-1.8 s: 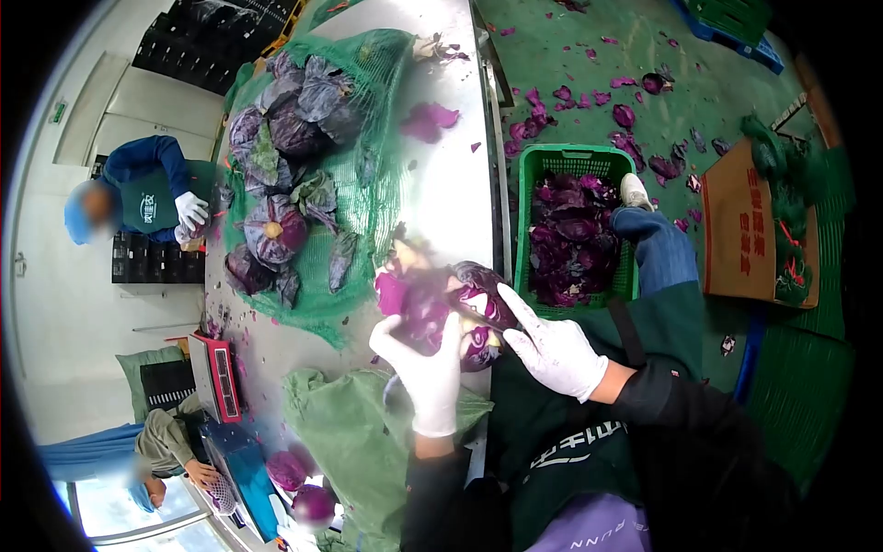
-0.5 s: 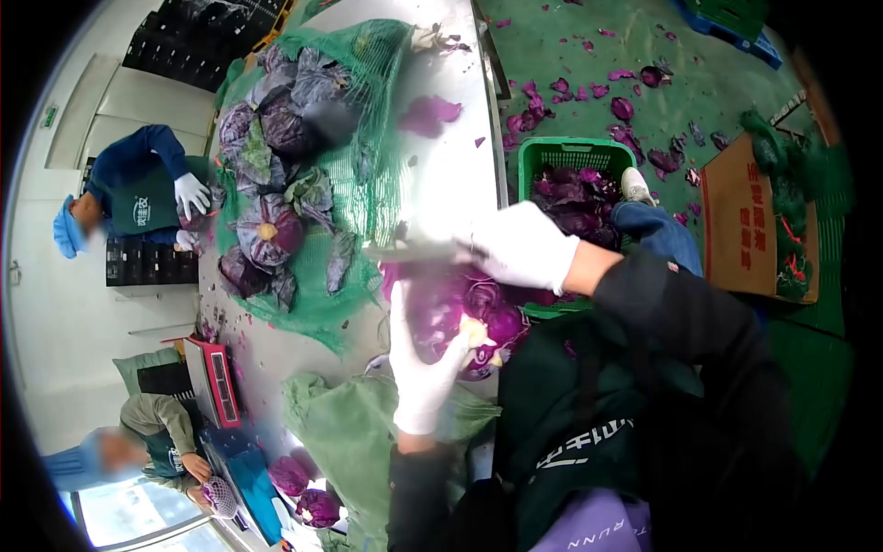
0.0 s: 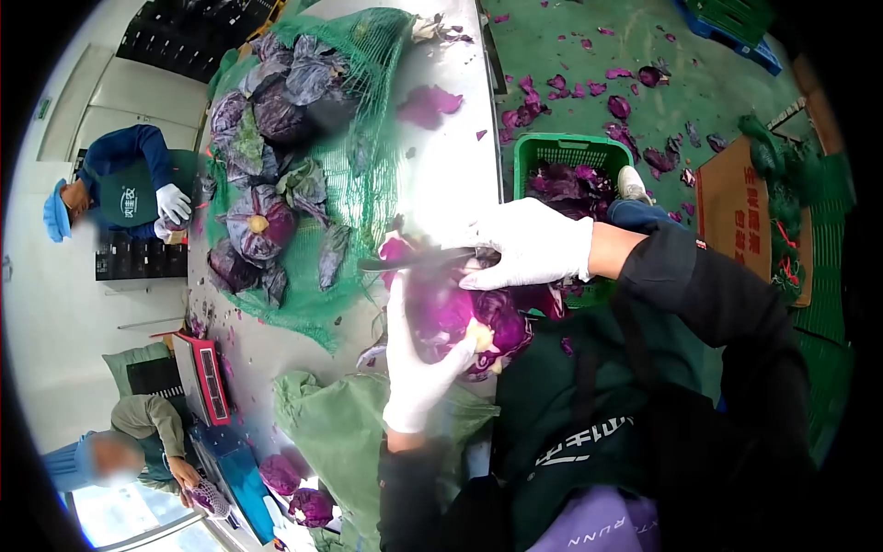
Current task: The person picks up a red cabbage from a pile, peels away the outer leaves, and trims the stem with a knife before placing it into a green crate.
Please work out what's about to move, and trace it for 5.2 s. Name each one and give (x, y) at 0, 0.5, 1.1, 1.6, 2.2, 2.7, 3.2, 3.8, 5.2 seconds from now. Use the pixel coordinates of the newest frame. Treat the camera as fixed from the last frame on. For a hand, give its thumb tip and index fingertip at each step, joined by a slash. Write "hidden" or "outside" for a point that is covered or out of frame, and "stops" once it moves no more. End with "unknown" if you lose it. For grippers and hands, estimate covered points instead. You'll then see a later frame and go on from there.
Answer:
red cabbage with glossy purple leaves: (455, 315) (460, 315) (461, 309) (444, 314) (431, 314) (455, 292) (433, 297) (439, 287) (438, 295)
knife with wooden handle: (439, 258) (450, 235) (437, 224) (538, 274) (448, 253) (474, 234) (476, 256) (469, 240) (507, 239)
left hand: (471, 334)/(402, 268) (471, 342)/(401, 274) (469, 336)/(404, 266) (424, 323)/(388, 296) (443, 349)/(387, 275) (486, 328)/(420, 273) (457, 322)/(385, 303) (476, 314)/(384, 261) unknown
right hand: (469, 293)/(461, 255) (489, 298)/(470, 229) (474, 236)/(475, 218) (517, 292)/(530, 271) (454, 276)/(437, 234) (493, 251)/(480, 240) (453, 297)/(463, 244) (485, 272)/(471, 226) (503, 211)/(494, 248)

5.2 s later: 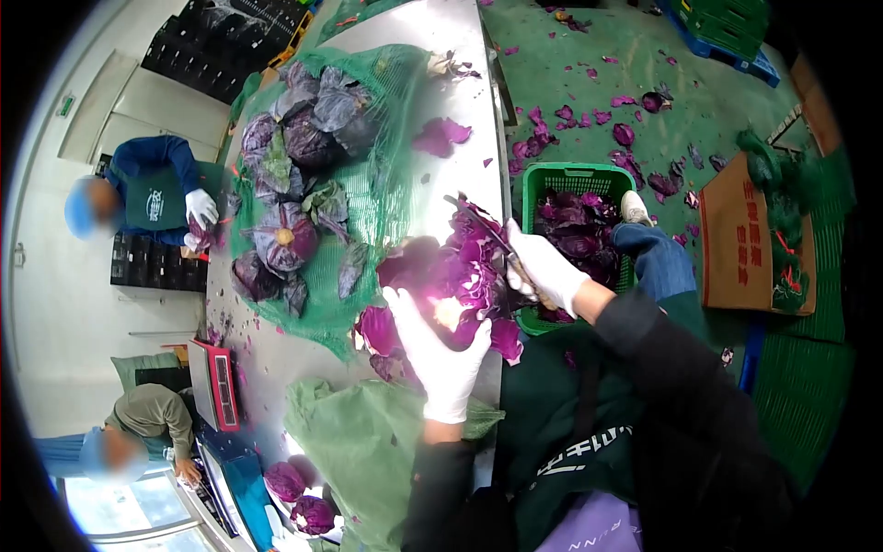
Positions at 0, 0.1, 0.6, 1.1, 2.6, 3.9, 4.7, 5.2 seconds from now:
red cabbage with glossy purple leaves: (446, 298) (446, 298) (450, 293) (456, 299) (449, 286) (464, 272) (445, 294) (446, 284)
knife with wooden handle: (508, 251) (506, 249) (526, 247) (501, 244) (485, 213) hidden (497, 262) (483, 241)
right hand: (504, 227)/(497, 260) (496, 255)/(498, 253) (517, 264)/(522, 249) (512, 274)/(508, 250) (486, 245)/(490, 203) (488, 209)/(485, 196) (480, 282)/(480, 258) (472, 288)/(484, 219)

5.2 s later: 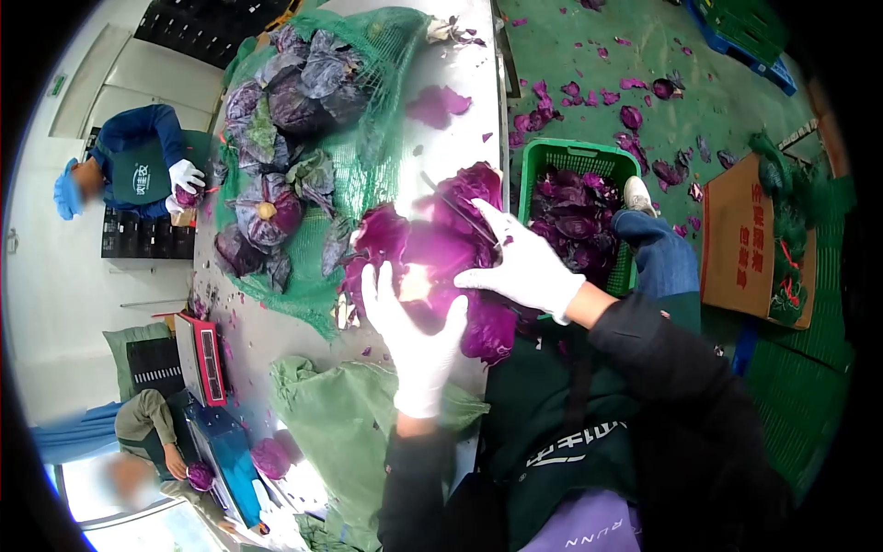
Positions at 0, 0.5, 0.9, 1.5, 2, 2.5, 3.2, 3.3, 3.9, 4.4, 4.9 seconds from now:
red cabbage with glossy purple leaves: (433, 273) (415, 279) (422, 286) (418, 283) (439, 282) (422, 289) (408, 325) (402, 326) (382, 329) (346, 331) (290, 369)
knife with wooden handle: (477, 228) (483, 231) (487, 235) (494, 240) (468, 199) (433, 214) (419, 302) (423, 275) (416, 251) (427, 249) (451, 256)
bunch of peeled purple cabbage leaves: (472, 248) (472, 248) (472, 248) (472, 248) (472, 248) (472, 248) (472, 248) (472, 248) (472, 248) (434, 270) (471, 214)
left hand: (455, 302)/(380, 266) (437, 301)/(370, 266) (472, 308)/(390, 264) (474, 301)/(396, 258) (486, 302)/(418, 252) (454, 331)/(391, 267) (448, 342)/(374, 296) (444, 345)/(370, 296) (413, 345)/(341, 297) (330, 355)/(329, 314) (271, 389)/(294, 338)
right hand: (461, 280)/(480, 202) (481, 249)/(481, 226) (543, 243)/(535, 233) (509, 246)/(523, 233) (471, 228)/(484, 198) (418, 235)/(434, 214) (410, 306)/(418, 271) (421, 291)/(432, 269) (419, 278)/(433, 253) (431, 266)/(448, 255) (481, 209)/(497, 204)

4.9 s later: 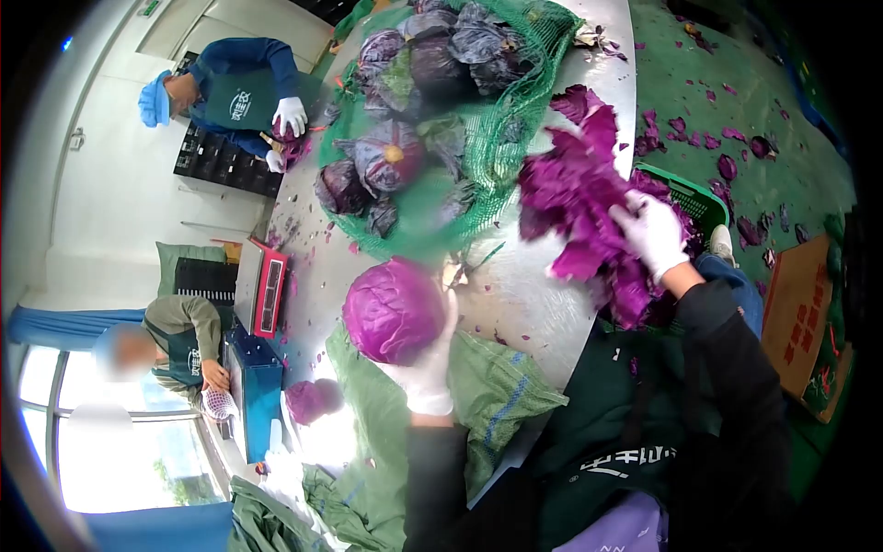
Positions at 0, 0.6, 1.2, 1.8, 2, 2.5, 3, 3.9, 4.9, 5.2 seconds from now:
red cabbage with glossy purple leaves: (395, 312) (571, 289) (578, 280) (548, 299) (513, 298) (327, 406) (309, 449) (291, 414) stops
red cabbage with dusky outer leaves: (389, 156) (389, 156) (389, 156) (389, 156) (389, 156) (389, 156) (389, 156) (419, 159) (488, 295) (541, 314)
knife with wooden handle: (586, 243) (627, 261) (618, 255) (627, 247) (694, 203) (671, 269) (661, 282) (677, 252) (537, 274) (616, 295)
bunch of peeled purple cabbage leaves: (590, 214) (658, 262) stops
bright purple cabbage leaf: hidden hidden (615, 271) (613, 284) (662, 227) hidden hidden hidden hidden hidden
left hand: (361, 328)/(398, 284) (531, 315)/(527, 249) (595, 301)/(557, 235) (565, 321)/(509, 263) (504, 300)/(479, 262) (308, 434)/(313, 399) (307, 440)/(302, 444) (387, 142)/(384, 154) (475, 302)/(434, 278) (550, 323)/(508, 258)
right hand: (613, 209)/(625, 209) (622, 245)/(596, 256) (618, 266)/(619, 267) (626, 266)/(619, 237) (663, 235)/(668, 220) (655, 270)/(656, 257) (649, 279)/(654, 259) (665, 271)/(665, 246) (510, 297)/(518, 265) (604, 324)/(604, 284)

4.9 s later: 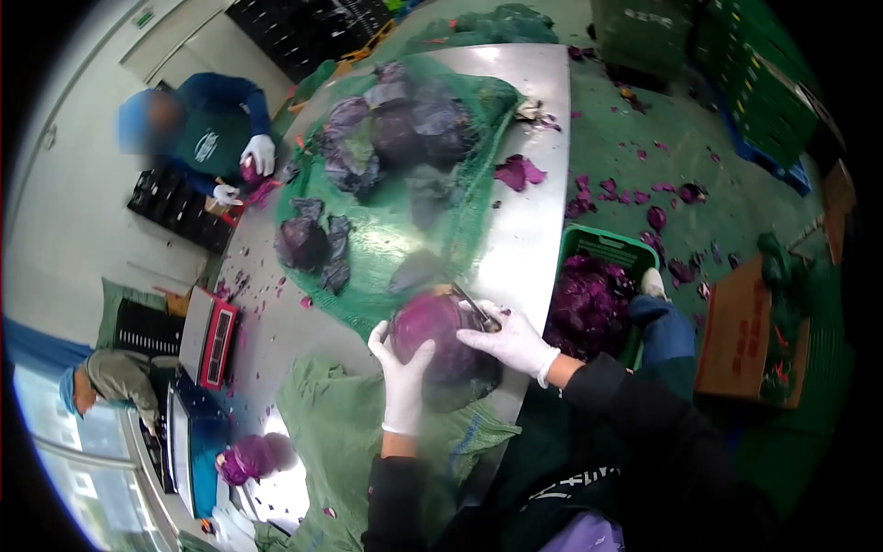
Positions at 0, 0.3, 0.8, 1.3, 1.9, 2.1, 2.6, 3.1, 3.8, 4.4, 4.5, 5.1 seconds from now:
red cabbage with dusky outer leaves: (439, 338) (488, 351) (503, 341) (511, 334) (510, 342) (528, 301) (502, 300) (510, 306) (497, 306) stops
knife with wooden handle: (483, 315) (554, 325) (556, 338) (549, 329) (550, 312) (551, 306) (552, 292) (577, 266) (640, 292) (616, 314) (615, 311) (604, 313)
dark outer cabbage leaf: hidden hidden hidden hidden hidden hidden hidden (606, 222) (648, 232) (631, 285) (629, 288) (636, 307)
left hand: (429, 342)/(390, 323) (498, 355)/(457, 302) (526, 357)/(487, 293) (537, 344)/(490, 289) (525, 351)/(495, 296) (540, 334)/(511, 264) (515, 335)/(478, 280) (506, 335)/(500, 263) (516, 334)/(469, 275) stops
right hand: (461, 334)/(465, 309) (546, 350)/(542, 317) (558, 358)/(562, 348) (558, 348)/(552, 327) (540, 351)/(537, 335) (552, 319)/(548, 294) (554, 306)/(542, 279) (572, 271)/(561, 242) (632, 271)/(627, 286) (613, 308)/(613, 318) (612, 307)/(612, 317) (602, 318)/(595, 320)

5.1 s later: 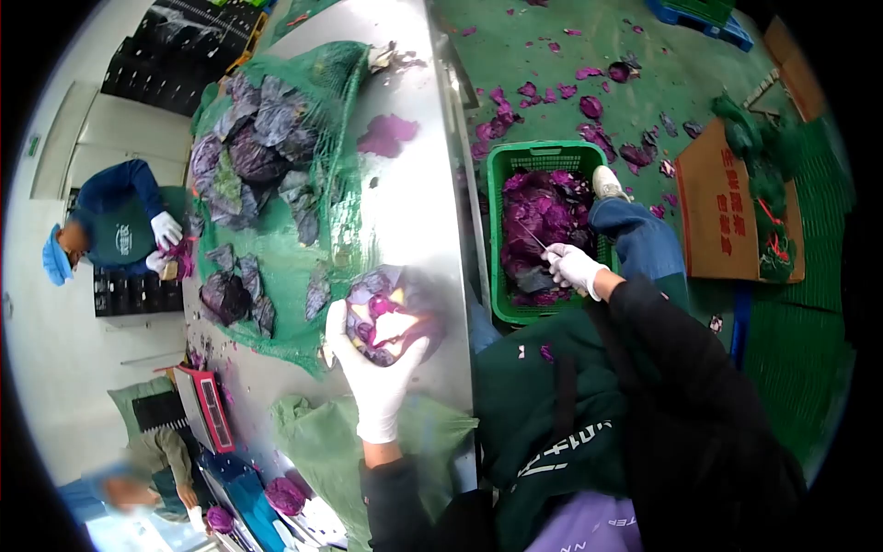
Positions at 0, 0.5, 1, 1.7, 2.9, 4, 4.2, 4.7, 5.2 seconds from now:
red cabbage with dusky outer leaves: (388, 316) (388, 318) (390, 330) (378, 305) (427, 313) (421, 310) (423, 303) (434, 303) (413, 318)
knife with wooden handle: (546, 250) (424, 292) (413, 242) (397, 248) (459, 202) (451, 270) (455, 264) (449, 263) (465, 292)
left hand: (420, 342)/(342, 303) (421, 341)/(341, 307) (432, 360)/(346, 327) (397, 332)/(321, 302) (450, 343)/(376, 288) (457, 330)/(375, 301) (460, 329)/(379, 295) (474, 327)/(394, 284) (430, 337)/(357, 336)
right hand: (544, 258)/(538, 260) (421, 312)/(409, 283) (392, 254)/(393, 234) (382, 283)/(376, 240) (470, 220)/(460, 197) (444, 313)/(442, 270) (450, 299)/(452, 264) (469, 272)/(472, 258) (454, 317)/(456, 272)

